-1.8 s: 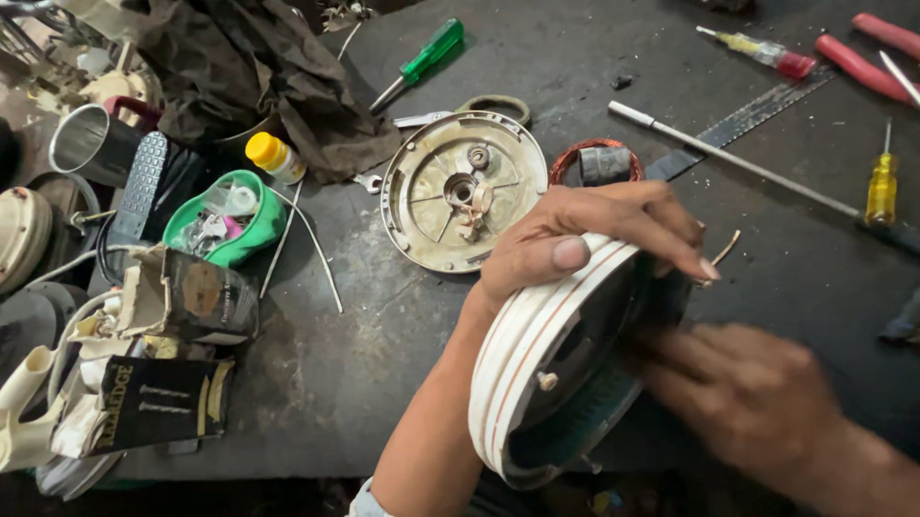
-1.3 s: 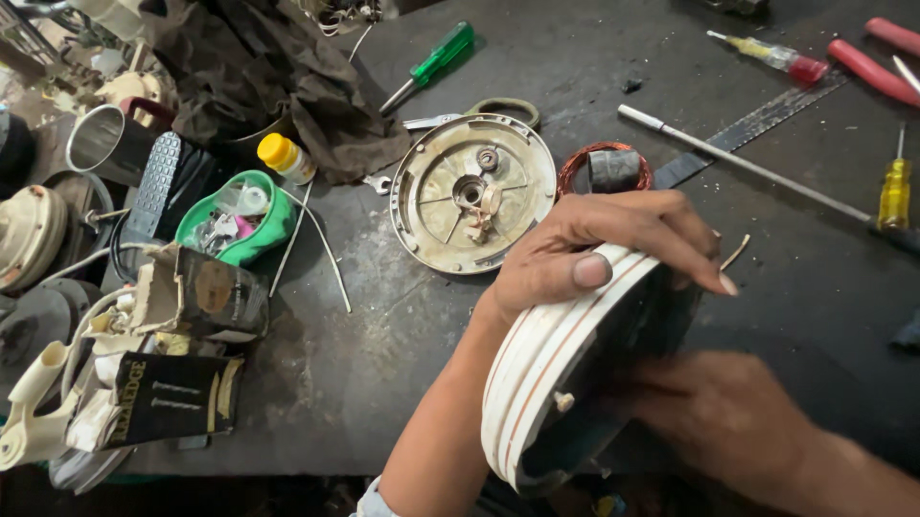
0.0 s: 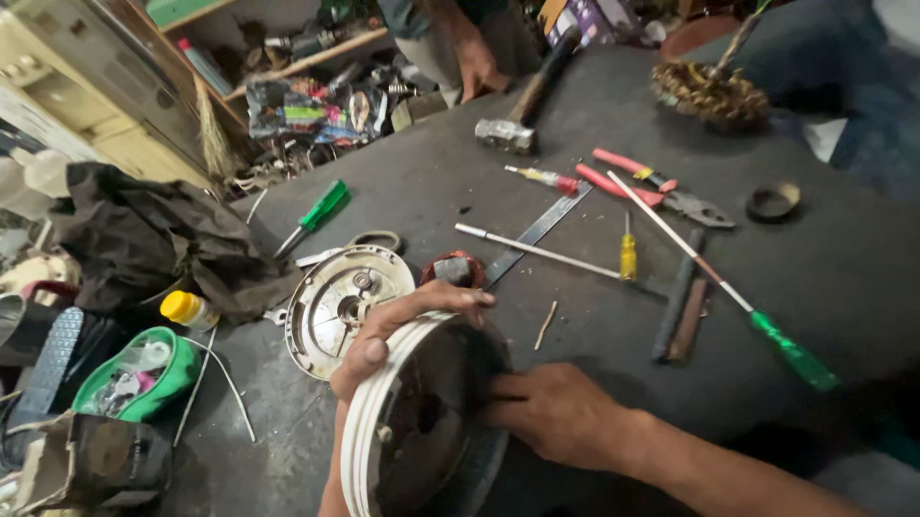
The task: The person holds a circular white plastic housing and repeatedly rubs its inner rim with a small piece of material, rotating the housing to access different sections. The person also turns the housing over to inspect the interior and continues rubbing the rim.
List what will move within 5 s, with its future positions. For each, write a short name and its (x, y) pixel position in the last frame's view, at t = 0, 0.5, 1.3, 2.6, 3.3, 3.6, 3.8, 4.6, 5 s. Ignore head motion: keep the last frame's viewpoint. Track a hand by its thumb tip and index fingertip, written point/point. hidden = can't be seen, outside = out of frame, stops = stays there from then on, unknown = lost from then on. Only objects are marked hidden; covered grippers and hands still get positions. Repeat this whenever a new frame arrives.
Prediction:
round white fan motor housing: (424, 424) outside outside outside outside outside outside outside outside
left hand: (378, 348)/(472, 300) outside/(349, 395) outside outside/(400, 487) outside/(400, 491) outside/(393, 489) outside/(398, 480) outside/(387, 490) outside/(385, 492)
right hand: (517, 425)/(492, 425) (503, 473)/(486, 463) (499, 491)/(477, 471) (514, 493)/(497, 487) (520, 497)/(498, 484) (515, 488)/(490, 479) (519, 481)/(499, 469) (517, 502)/(487, 491) (517, 505)/(503, 489)

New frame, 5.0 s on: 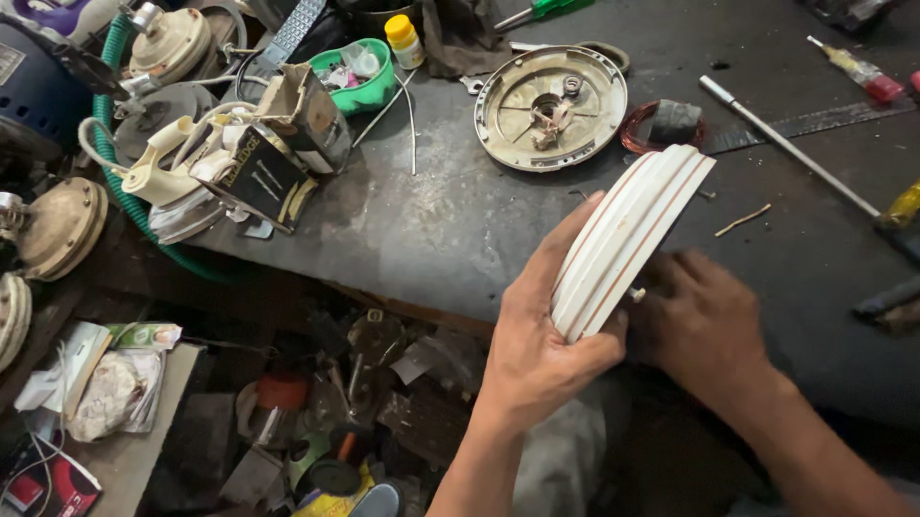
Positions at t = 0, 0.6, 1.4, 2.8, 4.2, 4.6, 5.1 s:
round white fan motor housing: (632, 244) (627, 237) (644, 236) (667, 224) (578, 235) (581, 245) (601, 248)
left hand: (611, 339)/(596, 196) (607, 328)/(589, 191) (618, 330)/(606, 197) (606, 302)/(618, 190) (527, 317)/(509, 253) (534, 330)/(517, 261) (543, 345)/(520, 257)
right hand: (637, 310)/(635, 290) (631, 301)/(623, 279) (640, 289)/(643, 268) (685, 263)/(665, 248) (574, 319)/(561, 306) (571, 323)/(558, 308) (588, 321)/(572, 305)

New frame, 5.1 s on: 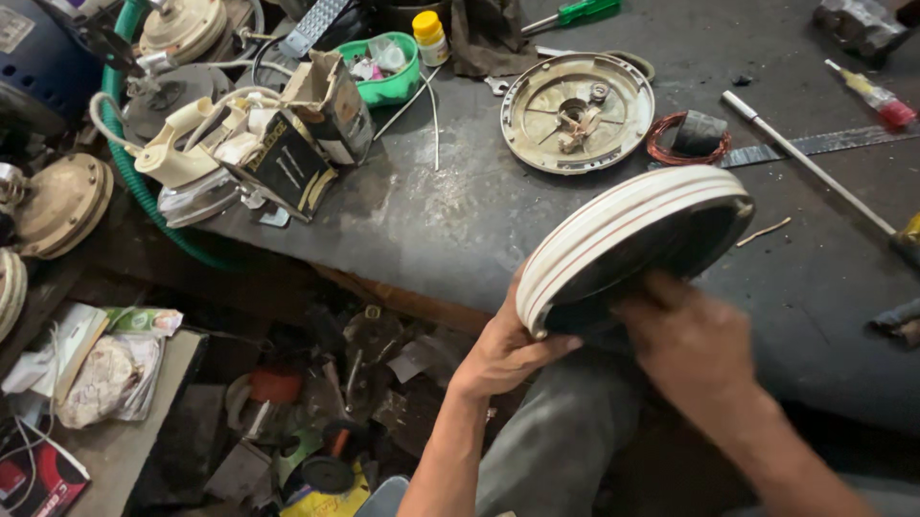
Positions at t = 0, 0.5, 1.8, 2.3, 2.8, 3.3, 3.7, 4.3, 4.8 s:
round white fan motor housing: (634, 251) (636, 231) (637, 180) (700, 192) (696, 189) (698, 190) (698, 189) (696, 189) (704, 192)
small dark piece of sandpaper: hidden (672, 264) (742, 242) (749, 241) hidden hidden hidden hidden hidden
left hand: (572, 346)/(553, 258) (612, 340)/(576, 240) (580, 235)/(583, 200) (635, 267)/(629, 188) (629, 260)/(623, 188) (636, 261)/(631, 182) (636, 257)/(631, 185) (636, 253)/(632, 186) (642, 260)/(636, 186)
right hand: (617, 324)/(603, 307) (697, 288)/(682, 267) (767, 251)/(752, 225) (742, 260)/(751, 222) (703, 251)/(682, 229) (694, 258)/(677, 242) (711, 259)/(684, 239) (723, 264)/(690, 240) (712, 259)/(703, 236)

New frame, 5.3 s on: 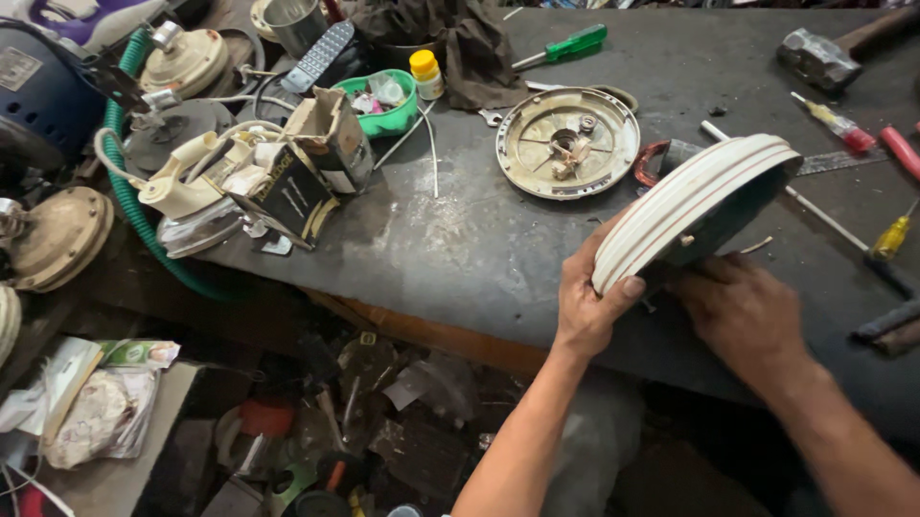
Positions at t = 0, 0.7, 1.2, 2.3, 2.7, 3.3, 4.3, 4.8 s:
round white fan motor housing: (694, 217) (688, 215) (692, 214) (693, 214) (695, 222) (697, 219) (784, 198) (787, 194)
left hand: (643, 283)/(633, 208) (635, 273)/(627, 210) (639, 267)/(629, 213) (635, 276)/(628, 211) (635, 285)/(632, 213) (639, 288)/(636, 209) (755, 239)/(724, 175) (759, 228)/(731, 175)
right hand: (695, 283)/(682, 270) (707, 288)/(678, 269) (697, 282)/(676, 266) (708, 294)/(676, 266) (703, 277)/(704, 257) (702, 283)/(680, 264) (739, 264)/(742, 255) (743, 267)/(738, 258)

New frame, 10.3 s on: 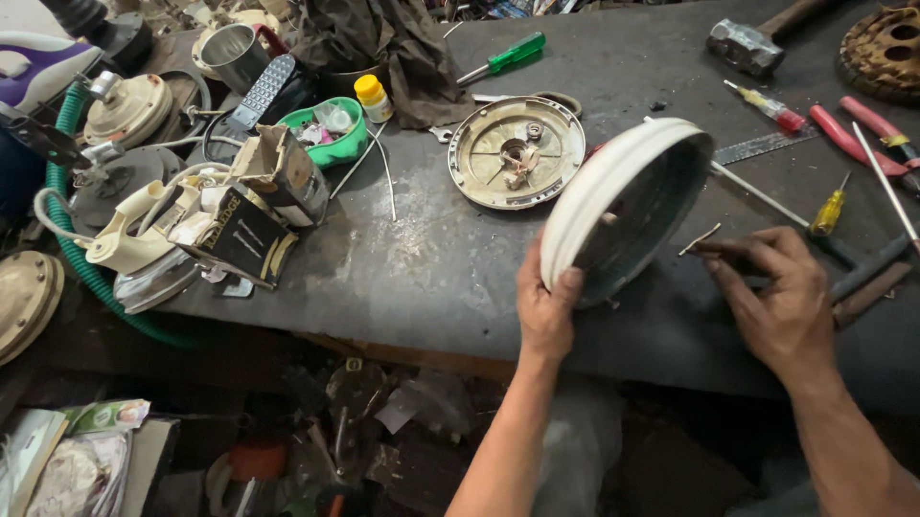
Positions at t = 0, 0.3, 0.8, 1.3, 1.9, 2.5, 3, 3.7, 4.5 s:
round white fan motor housing: (627, 213) (582, 208) (576, 212) (593, 217) (645, 253) (650, 253) (646, 257) (667, 240) (642, 265)
left hand: (576, 270)/(560, 218) (520, 257)/(528, 222) (512, 256)/(524, 218) (505, 240)/(529, 214) (532, 225)/(569, 216) (540, 223)/(579, 223) (538, 224)/(568, 211) (560, 239)/(578, 208) (498, 278)/(545, 236)
right hand: (713, 265)/(710, 242) (714, 260)/(713, 243) (717, 261)/(710, 247) (722, 266)/(717, 246) (762, 265)/(722, 251) (776, 248)/(730, 283) (773, 248)/(738, 294) (758, 251)/(740, 231) (652, 246)/(628, 187)

